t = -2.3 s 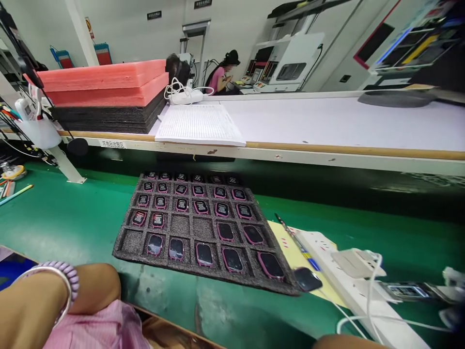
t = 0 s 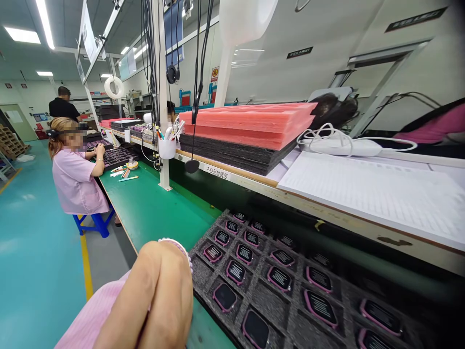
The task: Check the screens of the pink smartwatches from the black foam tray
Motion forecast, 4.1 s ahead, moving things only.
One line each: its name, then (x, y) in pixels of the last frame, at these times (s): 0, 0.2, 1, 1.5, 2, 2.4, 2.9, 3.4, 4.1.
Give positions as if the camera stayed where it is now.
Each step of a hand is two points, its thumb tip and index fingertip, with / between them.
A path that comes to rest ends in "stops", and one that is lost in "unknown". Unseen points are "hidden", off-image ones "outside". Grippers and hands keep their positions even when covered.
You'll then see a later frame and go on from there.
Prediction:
pink smartwatch: hidden hidden (382, 271) (398, 285) (406, 289) (401, 281) outside outside (391, 271)

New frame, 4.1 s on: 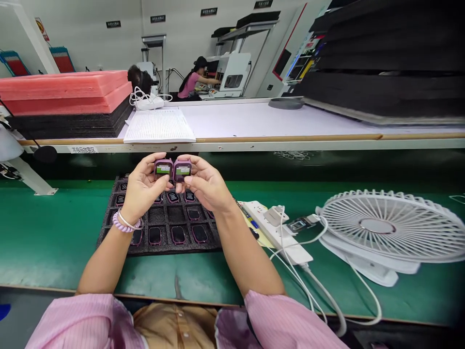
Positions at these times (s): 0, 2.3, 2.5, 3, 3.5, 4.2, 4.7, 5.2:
pink smartwatch: (163, 170) hidden (167, 170) (161, 193) (158, 210) stops
pink smartwatch: (182, 172) (209, 164) (188, 173) (183, 186) (176, 211) stops
pink smartwatch: (194, 213) (194, 213) (194, 213) (194, 213) (194, 209) (194, 204) (157, 170) (159, 172)
pink smartwatch: (214, 212) (214, 212) hidden hidden hidden (211, 209) (173, 173) (170, 169)
right hand: (180, 180)/(178, 161) (227, 157)/(206, 153) (187, 169)/(183, 163) (183, 198)/(178, 174) (178, 214)/(172, 199) (211, 211)/(210, 209) (178, 174)/(172, 165) (175, 175)/(169, 161)

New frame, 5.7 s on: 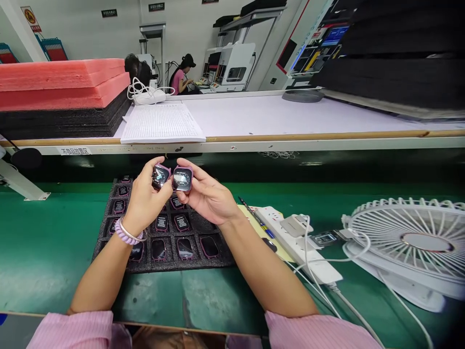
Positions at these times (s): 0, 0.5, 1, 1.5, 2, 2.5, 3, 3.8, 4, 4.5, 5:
pink smartwatch: (161, 176) (160, 176) (160, 176) (160, 176) (160, 176) (161, 176) (159, 175) (169, 174) (171, 174) stops
pink smartwatch: (182, 179) (184, 179) (184, 179) (185, 178) (185, 179) (184, 180) (182, 178) (190, 177) stops
right hand: (185, 181)/(177, 162) (187, 178)/(177, 163) (187, 179)/(178, 163) (189, 179)/(180, 163) (188, 179)/(180, 165) (187, 181)/(178, 165) (184, 179)/(178, 164) (192, 173)/(185, 163) (188, 183)/(184, 167) (187, 183)/(183, 168) (189, 187)/(185, 166)

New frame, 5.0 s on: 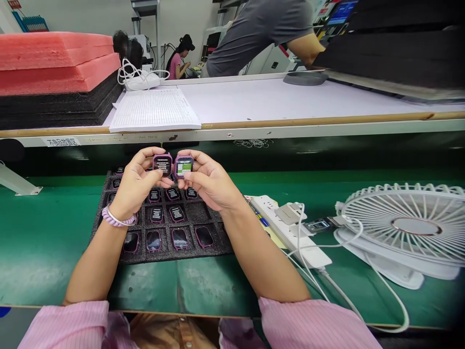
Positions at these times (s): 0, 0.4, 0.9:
left hand: (168, 173)/(162, 154) (167, 163)/(166, 153) (166, 169)/(167, 154)
right hand: (181, 177)/(178, 156) (182, 163)/(179, 158) (179, 168)/(180, 158)

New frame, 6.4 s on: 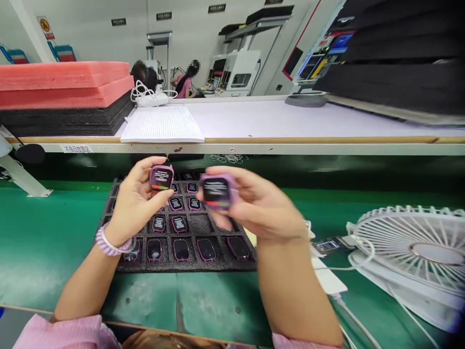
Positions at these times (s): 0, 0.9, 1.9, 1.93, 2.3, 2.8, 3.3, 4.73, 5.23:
pink smartwatch: (161, 178) (173, 180) (171, 178) (171, 177) (167, 131) (168, 103) (173, 132) hidden hidden
pink smartwatch: (217, 191) (197, 180) (193, 179) (193, 179) (196, 132) (201, 100) (210, 135) hidden hidden
left hand: (178, 193)/(166, 163) (176, 187)/(173, 164) (171, 186)/(172, 159) (170, 184)/(171, 158) (169, 145)/(168, 107) (186, 121)/(170, 74) (193, 149)/(176, 104) unknown
right hand: (206, 196)/(190, 172) (190, 188)/(187, 169) (196, 171)/(186, 164) (198, 167)/(186, 164) (201, 112)/(190, 117) (193, 121)/(190, 84) (200, 159)/(195, 116) unknown

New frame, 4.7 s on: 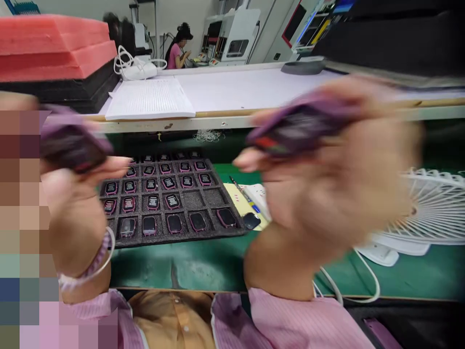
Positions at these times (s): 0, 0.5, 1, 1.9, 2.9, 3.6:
pink smartwatch: hidden hidden (114, 142) (195, 198) stops
pink smartwatch: hidden hidden (237, 154) (218, 196) (206, 202) hidden
pink smartwatch: (127, 228) (127, 228) (127, 228) hidden (131, 207) (155, 163)
pink smartwatch: (150, 225) (150, 225) (150, 225) hidden hidden (170, 159)

